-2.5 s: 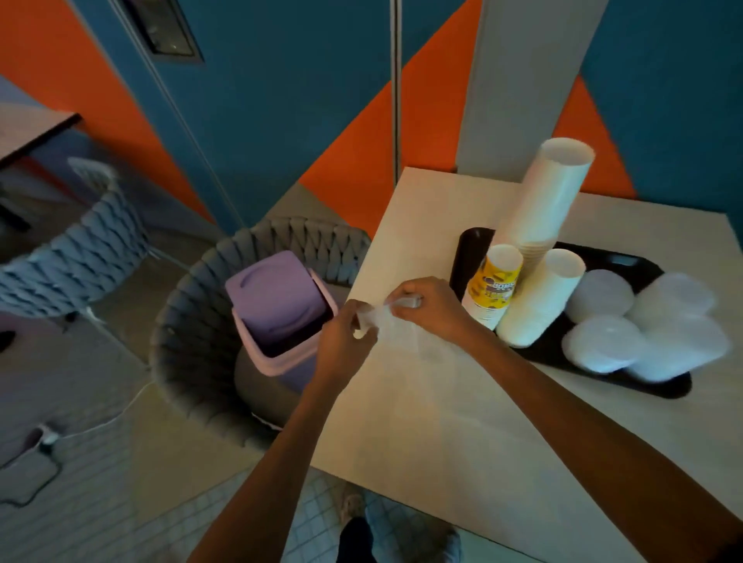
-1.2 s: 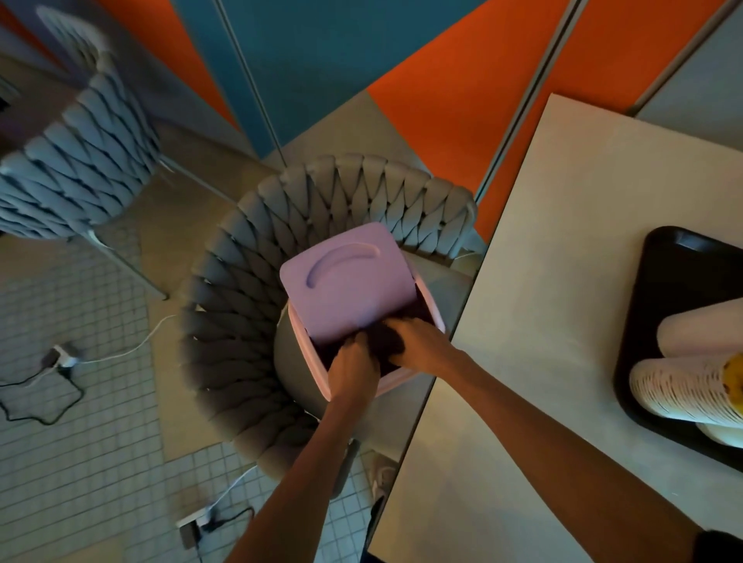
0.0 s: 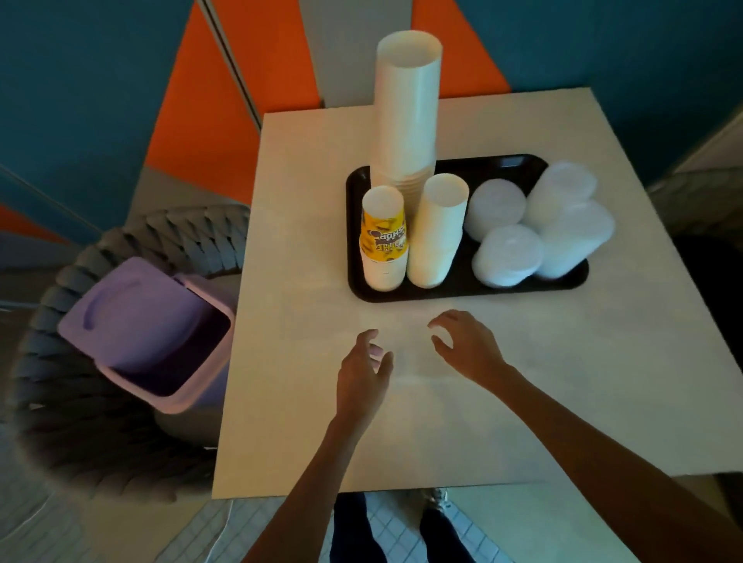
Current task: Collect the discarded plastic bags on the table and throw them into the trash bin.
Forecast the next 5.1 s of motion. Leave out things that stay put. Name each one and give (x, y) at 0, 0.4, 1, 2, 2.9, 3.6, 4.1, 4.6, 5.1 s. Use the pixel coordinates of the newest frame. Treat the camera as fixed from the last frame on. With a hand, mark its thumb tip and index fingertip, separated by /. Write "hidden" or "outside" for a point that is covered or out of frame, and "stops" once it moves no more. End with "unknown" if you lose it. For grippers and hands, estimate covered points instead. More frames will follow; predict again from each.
clear plastic bag: (420, 377) (420, 377) (441, 367) (474, 369) (541, 328) (594, 212) (589, 191) (546, 225) (531, 225)
left hand: (389, 349)/(377, 329) (394, 363)/(371, 346) (409, 368)/(398, 362) (442, 319)/(432, 314) (506, 299)/(507, 301) (556, 147)/(562, 138) (552, 97)/(545, 114) (498, 153)/(487, 170) (496, 225)/(498, 221)
right hand: (432, 333)/(429, 320) (458, 353)/(451, 332) (475, 362)/(467, 350) (490, 335)/(489, 335) (602, 280)/(584, 281) outside/(722, 162) outside (608, 218)/(595, 205) (612, 216)/(594, 206)

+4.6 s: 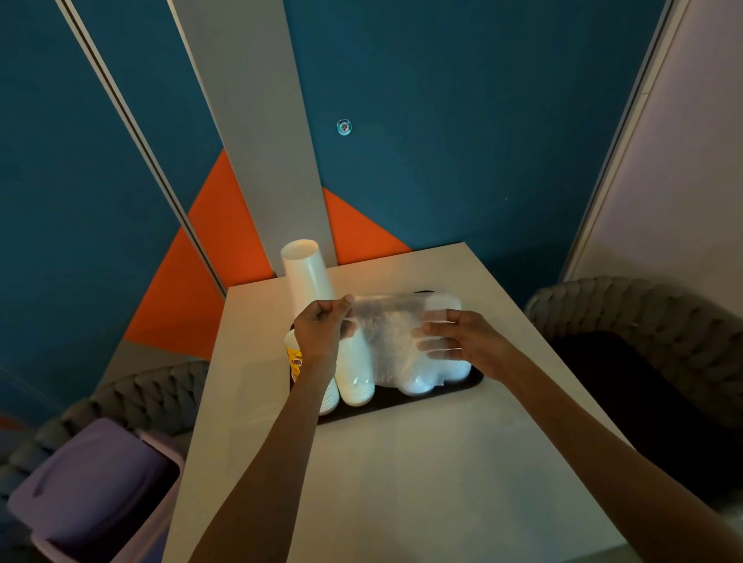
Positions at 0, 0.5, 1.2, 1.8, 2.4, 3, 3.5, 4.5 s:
clear plastic bag: (404, 337) (397, 339) (398, 348) (374, 373) (283, 435) (150, 453) (121, 491) hidden
left hand: (350, 298)/(345, 308) (362, 341)/(362, 338) (339, 346)/(357, 340) (348, 378)/(346, 359) (258, 470)/(259, 458) (142, 496)/(136, 483) (106, 493)/(107, 493) (192, 439)/(190, 435)
right hand: (421, 326)/(416, 319) (427, 324)/(418, 320) (446, 317)/(426, 317) (401, 354)/(396, 345) (278, 395)/(282, 388) (149, 437)/(173, 430) (120, 477)/(127, 475) (244, 438)/(247, 413)

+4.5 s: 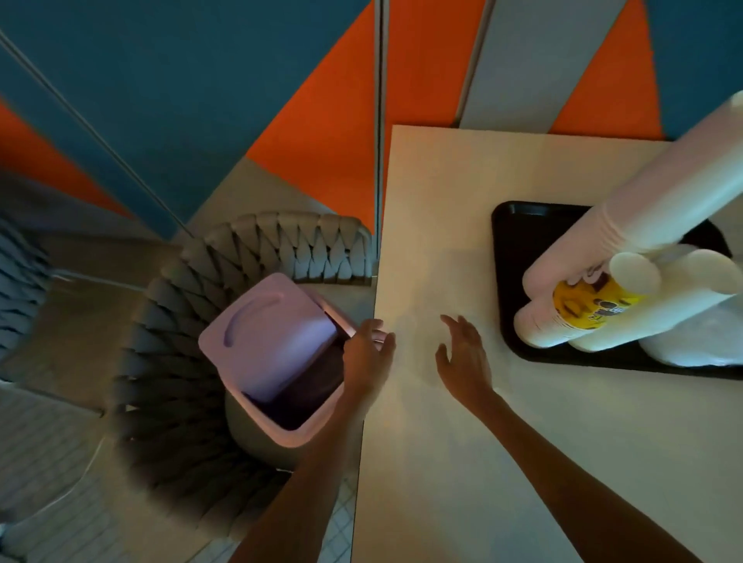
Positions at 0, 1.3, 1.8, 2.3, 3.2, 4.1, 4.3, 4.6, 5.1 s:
clear plastic bag: (427, 342) (425, 388) (408, 360) (412, 325) (531, 244) (582, 278) (581, 280) (581, 272) (556, 279)
left hand: (390, 333)/(380, 323) (422, 345)/(413, 351) (428, 315)/(426, 316) (410, 302)/(413, 302) (659, 205)/(680, 234) (736, 346)/(666, 298) (684, 355)/(691, 337) (671, 340)/(681, 327) (629, 338)/(644, 335)
right hand: (441, 345)/(443, 316) (471, 362)/(465, 332) (479, 333)/(463, 350) (496, 304)/(484, 312) outside outside outside outside outside

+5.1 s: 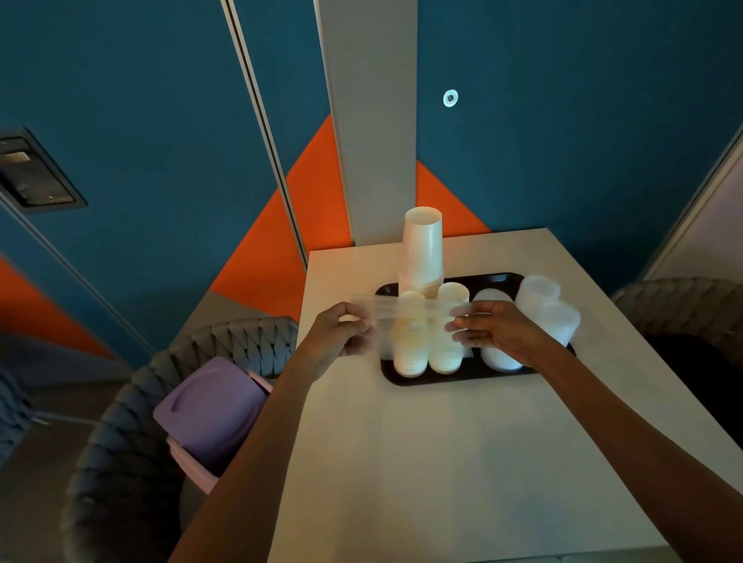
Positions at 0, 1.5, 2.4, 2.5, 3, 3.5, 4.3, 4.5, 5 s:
clear plastic bag: (409, 325) (281, 371) (245, 432) (247, 435) hidden hidden hidden hidden hidden
left hand: (368, 322)/(369, 318) (275, 384)/(270, 388) (237, 434)/(241, 434) (236, 434)/(239, 435) (250, 433)/(248, 424) (324, 409)/(325, 399) (575, 398)/(570, 383) (596, 381)/(587, 369) (631, 372)/(610, 355)
right hand: (455, 319)/(448, 313) (278, 372)/(279, 365) (249, 427)/(251, 430) (250, 439)/(249, 432) (247, 426)/(242, 412) (341, 403)/(337, 397) (609, 389)/(601, 383) (626, 367)/(619, 365) (667, 345)/(661, 342)

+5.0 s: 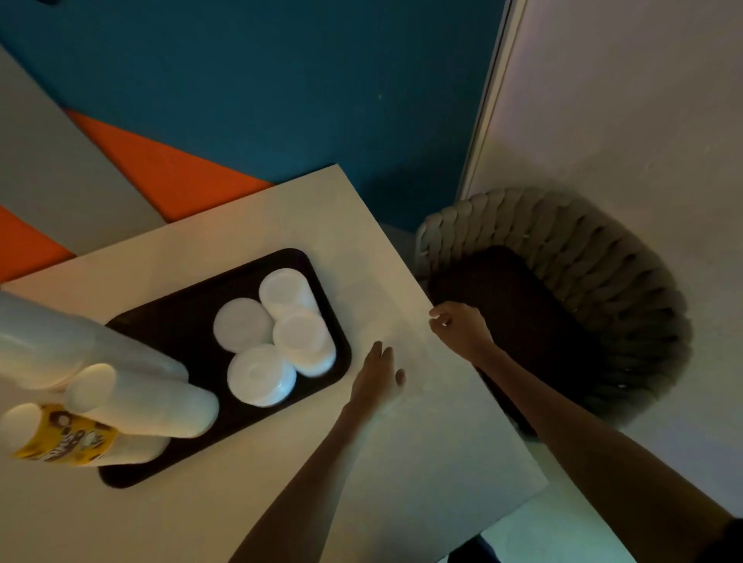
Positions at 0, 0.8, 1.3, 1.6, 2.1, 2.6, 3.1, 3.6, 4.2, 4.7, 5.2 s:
clear plastic bag: (397, 339) (424, 323) (448, 323) (461, 299) (427, 231) (380, 200) (337, 236) (295, 266) (250, 357) (257, 364) (211, 434)
left hand: (401, 365)/(387, 341) (443, 344)/(435, 318) (402, 315)/(416, 321) (421, 289)/(423, 288) (377, 221)/(374, 218) (303, 165)/(303, 170) (258, 199)/(256, 203) (245, 291)/(249, 280) (157, 355)/(181, 361) (203, 391)/(190, 363) (163, 483)/(145, 458)
right hand: (432, 321)/(432, 314) (453, 317)/(453, 321) (465, 284)/(454, 294) (478, 251)/(460, 267) (474, 175)/(478, 199) (441, 104)/(431, 140) (370, 225)/(357, 210) (334, 257)/(322, 246) (296, 322)/(278, 327) (291, 278)/(271, 331) (219, 409)/(220, 396)

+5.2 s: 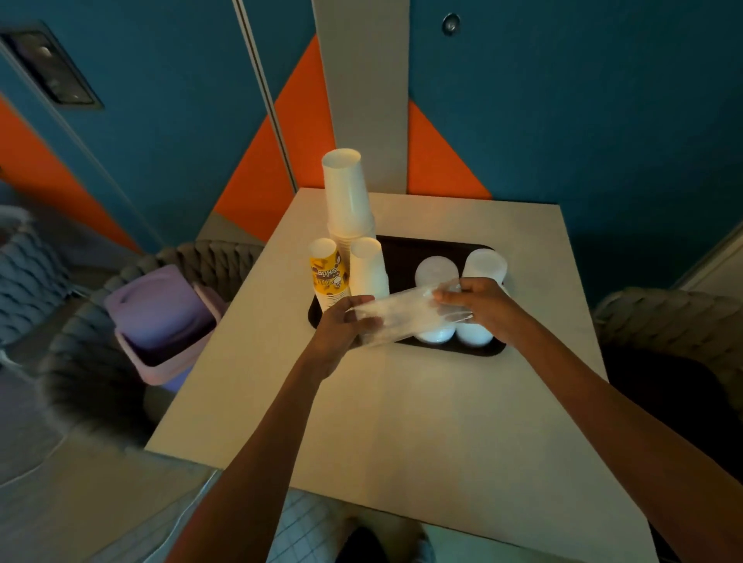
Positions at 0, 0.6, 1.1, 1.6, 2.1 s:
clear plastic bag: (407, 315) (295, 314) (197, 290) (178, 322) hidden
left hand: (380, 317)/(373, 300) (282, 333)/(273, 322) (186, 297)/(188, 301) (177, 325)/(180, 329) (185, 342)/(190, 340)
right hand: (434, 295)/(430, 293) (302, 298)/(318, 303) (189, 286)/(197, 283) (178, 315)/(184, 320) (184, 330)/(184, 316)

